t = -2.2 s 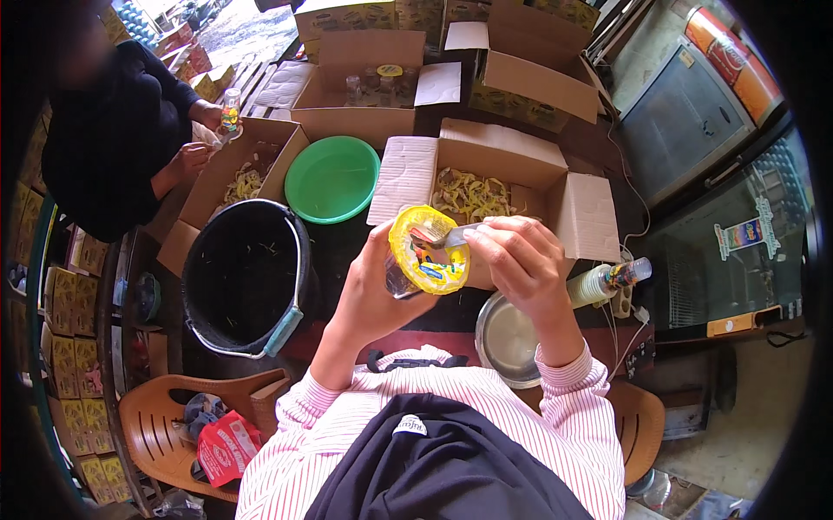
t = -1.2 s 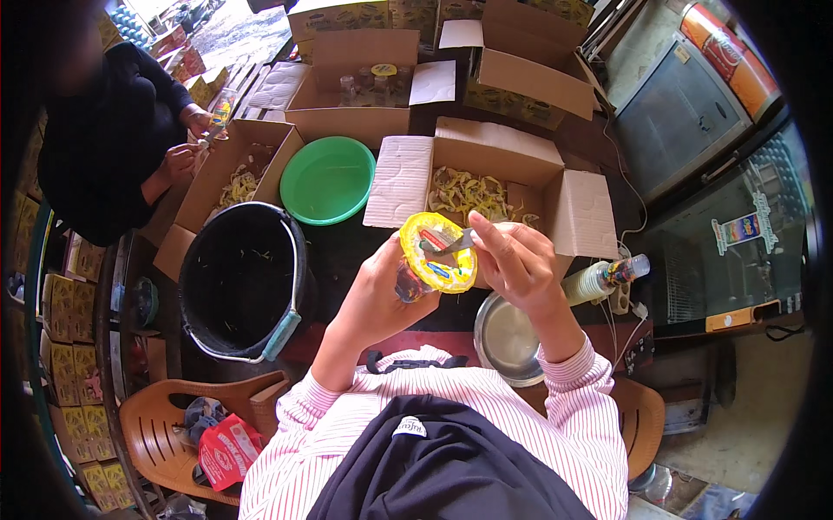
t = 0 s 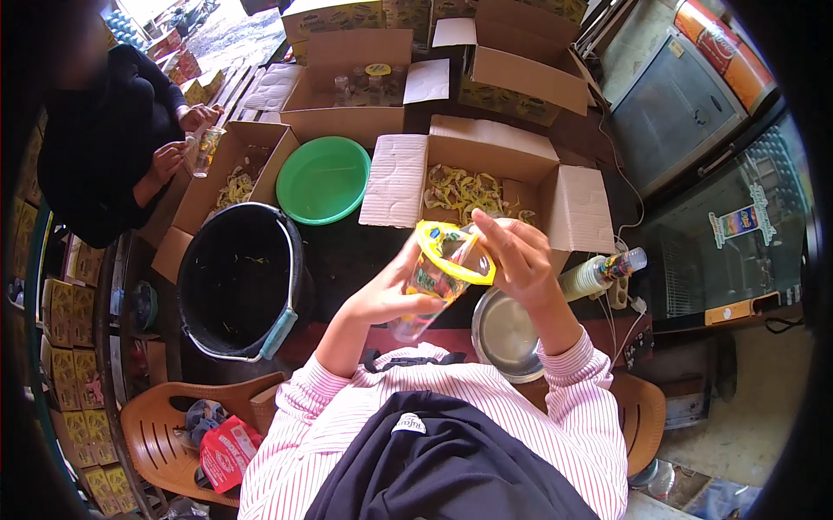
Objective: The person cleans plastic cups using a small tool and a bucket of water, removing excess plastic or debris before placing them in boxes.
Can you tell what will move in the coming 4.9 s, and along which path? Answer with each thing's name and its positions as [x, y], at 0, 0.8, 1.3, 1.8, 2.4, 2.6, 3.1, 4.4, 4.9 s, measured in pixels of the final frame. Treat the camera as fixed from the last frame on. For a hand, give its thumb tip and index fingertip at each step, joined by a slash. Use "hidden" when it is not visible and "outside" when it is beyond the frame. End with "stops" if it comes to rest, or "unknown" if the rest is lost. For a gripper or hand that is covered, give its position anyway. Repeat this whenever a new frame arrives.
clear plastic cup with yellow rim: [439, 278] [447, 263] [448, 262] [456, 274] [486, 223] [490, 210] [485, 190] [480, 204] [478, 204]
small metal blade: [467, 246] [473, 245] [477, 246] [480, 252] [509, 194] [509, 187] [510, 175] [503, 180] [509, 183]
printed plastic lid film: [456, 248] [461, 247] [468, 246] [472, 257] [513, 199] [519, 185] [507, 181] [507, 182] [507, 191]
left hand: [444, 307]/[453, 247] [453, 301]/[456, 249] [453, 292]/[451, 239] [460, 318]/[468, 267] [466, 238]/[511, 238] [487, 218]/[511, 209] [484, 217]/[476, 175] [480, 233]/[494, 208] [477, 234]/[485, 196]
right hand: [466, 254]/[476, 209] [473, 257]/[477, 212] [491, 251]/[487, 212] [483, 260]/[484, 224] [508, 205]/[514, 166] [513, 188]/[517, 153] [517, 181]/[511, 149] [514, 188]/[511, 154] [518, 188]/[513, 153]

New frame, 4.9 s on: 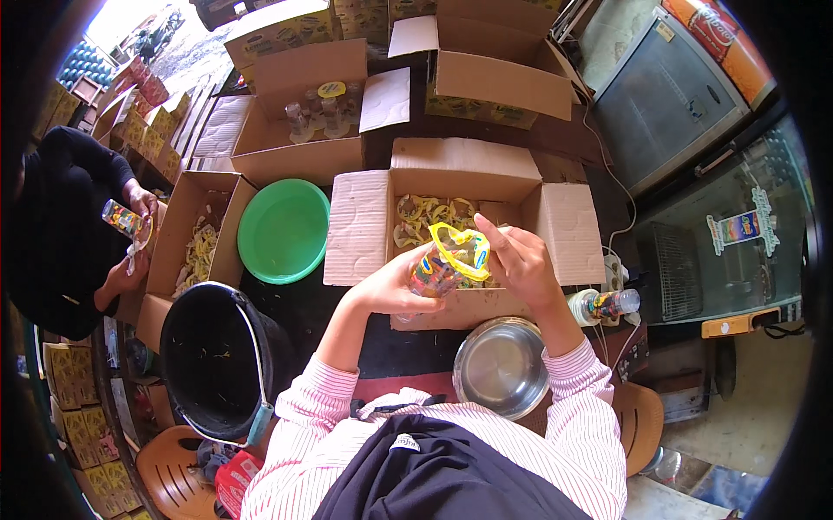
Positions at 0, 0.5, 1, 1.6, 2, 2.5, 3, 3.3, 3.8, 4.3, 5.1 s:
clear plastic cup with yellow rim: [442, 266] [443, 263] [441, 274] [439, 288] [440, 293] [447, 265] [450, 262] [446, 264] [445, 269] [433, 276] [392, 322]
small metal blade: [475, 246] [476, 243] [472, 245] [457, 250] [455, 255] [469, 238] [464, 244] [464, 247] [464, 232] [473, 254] [486, 288]
left hand: [442, 306]/[450, 253] [439, 303]/[449, 247] [445, 312]/[460, 283] [434, 321]/[470, 297] [418, 320]/[468, 308] [443, 284]/[444, 241] [454, 295]/[450, 245] [452, 296]/[452, 244] [456, 302]/[463, 258] [445, 312]/[442, 252] [412, 362]/[384, 292]
right hand: [488, 245]/[478, 213] [488, 242]/[477, 207] [477, 250]/[468, 216] [469, 260]/[461, 239] [467, 264]/[457, 243] [483, 242]/[470, 224] [482, 245]/[466, 228] [483, 248]/[466, 230] [479, 238]/[472, 219] [497, 264]/[490, 209] [483, 299]/[495, 277]

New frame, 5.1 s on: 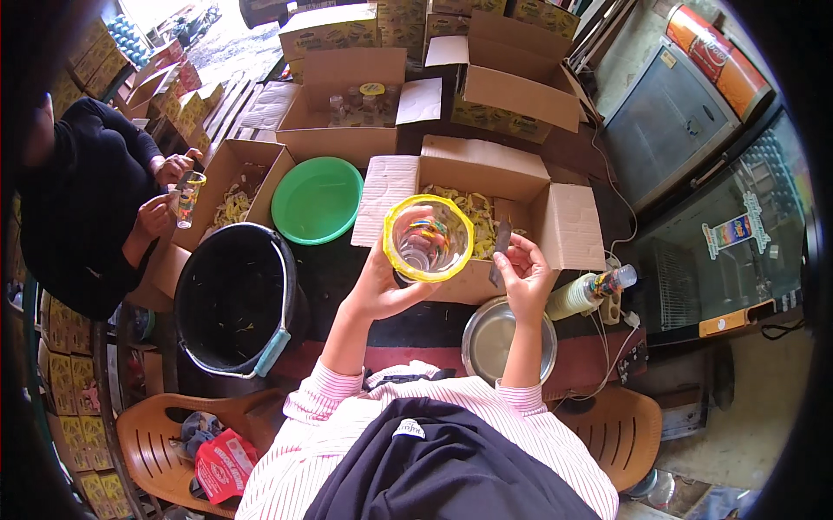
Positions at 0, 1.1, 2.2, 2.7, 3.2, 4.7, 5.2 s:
clear plastic cup with yellow rim: [427, 240] [391, 323] [398, 360] [403, 363] [396, 338] [413, 259] [417, 277]
small metal blade: [501, 247] [446, 325] [442, 349] [447, 340] [438, 312] [457, 238] [454, 246]
left hand: [439, 283]/[424, 212] [420, 354]/[389, 291] [426, 385]/[398, 333] [426, 393]/[417, 340] [428, 368]/[408, 310] [427, 290]/[414, 238] [433, 310]/[428, 254]
right hand: [498, 256]/[510, 238] [442, 340]/[449, 332] [440, 361]/[443, 359] [444, 354]/[448, 348] [437, 332]/[443, 322] [455, 258]/[461, 247] [453, 268]/[459, 255]

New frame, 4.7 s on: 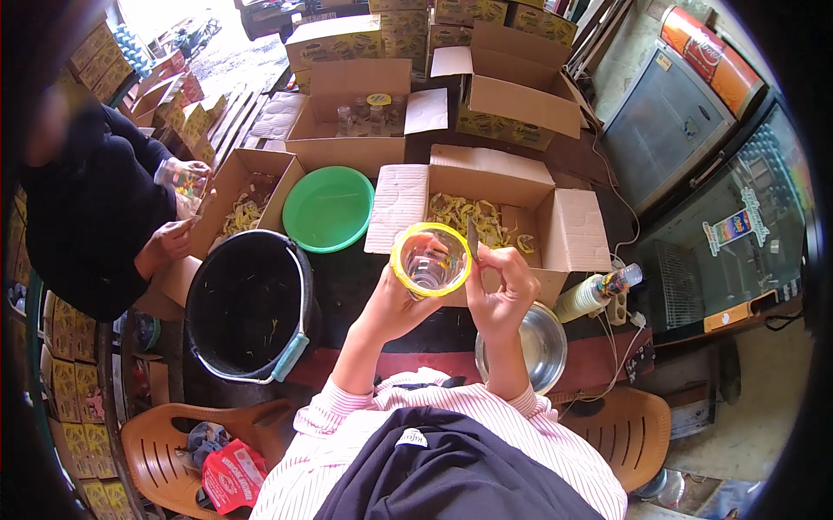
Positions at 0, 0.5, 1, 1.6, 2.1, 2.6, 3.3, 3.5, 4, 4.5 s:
clear plastic cup with yellow rim: [429, 263] [435, 279] [429, 268] [428, 258] [435, 260] [429, 255] [434, 261] [435, 260] [440, 265] [436, 273]
small metal blade: [472, 240] [470, 248] [466, 257] [469, 262] [481, 250] [477, 254] [487, 250] [484, 257] [486, 247] [481, 248]
left hand: [443, 292]/[430, 242] [450, 311]/[445, 256] [445, 293]/[426, 242] [443, 281]/[416, 236] [451, 287]/[424, 240] [449, 283]/[433, 241] [452, 291]/[416, 240] [453, 290]/[416, 240] [454, 294]/[422, 242] [452, 303]/[433, 247]
right hand: [470, 260]/[477, 249] [469, 269]/[475, 256] [467, 268]/[471, 257] [469, 275]/[474, 267] [472, 270]/[481, 260] [471, 272]/[481, 264] [478, 271]/[488, 264] stops

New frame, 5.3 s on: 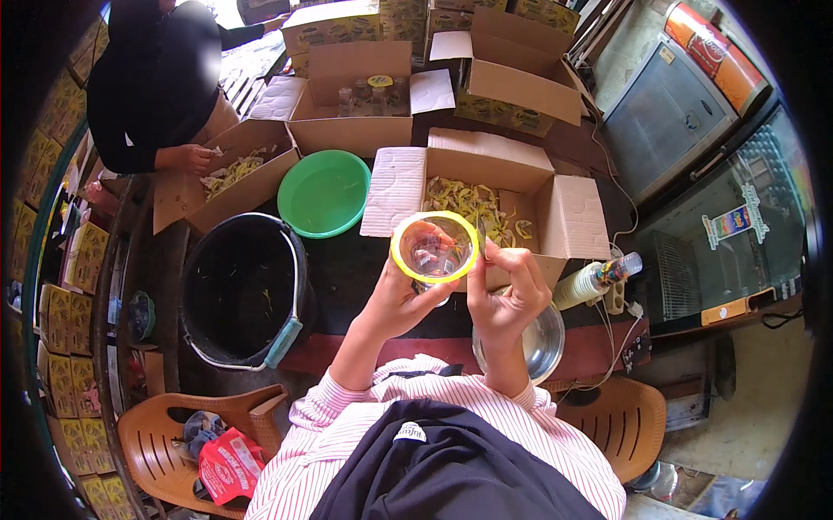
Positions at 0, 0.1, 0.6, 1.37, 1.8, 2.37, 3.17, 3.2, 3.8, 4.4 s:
clear plastic cup with yellow rim: [435, 253] [440, 255] [438, 270] [436, 248] [436, 252] [439, 259] [442, 283] [442, 283] [432, 254] [429, 249]
small metal blade: [482, 235] [484, 231] [482, 232] [481, 245] [486, 240] [486, 242] [481, 248] [479, 247] [484, 239] [479, 254]
left hand: [453, 285]/[435, 230] [454, 288]/[439, 234] [440, 286]/[441, 235] [458, 276]/[426, 224] [457, 282]/[421, 225] [456, 293]/[425, 233] [447, 322]/[454, 259] [445, 322]/[452, 259] [453, 285]/[422, 227] [452, 281]/[413, 221]

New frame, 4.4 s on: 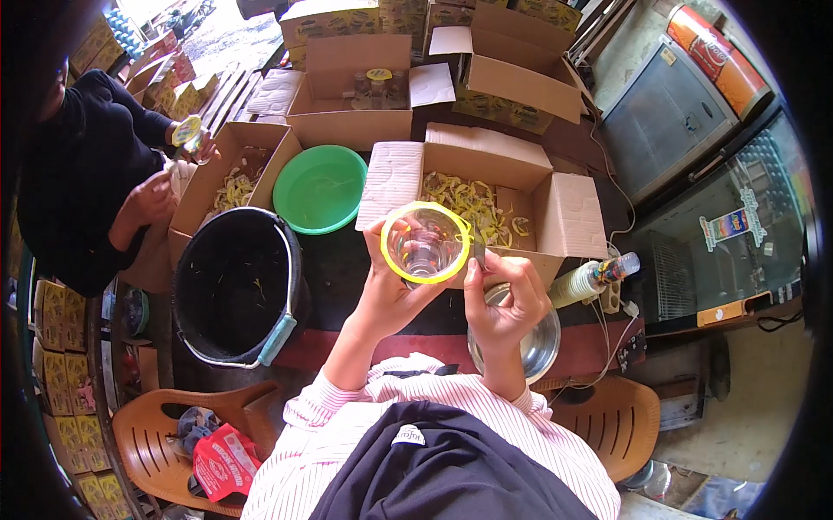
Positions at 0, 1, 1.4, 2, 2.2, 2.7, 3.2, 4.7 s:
clear plastic cup with yellow rim: [426, 246] [436, 250] [427, 248] [433, 253] [441, 261] [429, 255] [436, 265] [437, 250]
small metal blade: [478, 252] [487, 234] [488, 248] [486, 244] [488, 236] [478, 243] [482, 242] [486, 240]
left hand: [449, 279]/[410, 217] [458, 281]/[416, 221] [453, 276]/[407, 217] [458, 288]/[413, 225] [458, 296]/[424, 227] [452, 290]/[432, 223] [455, 299]/[443, 237] [458, 279]/[433, 222]

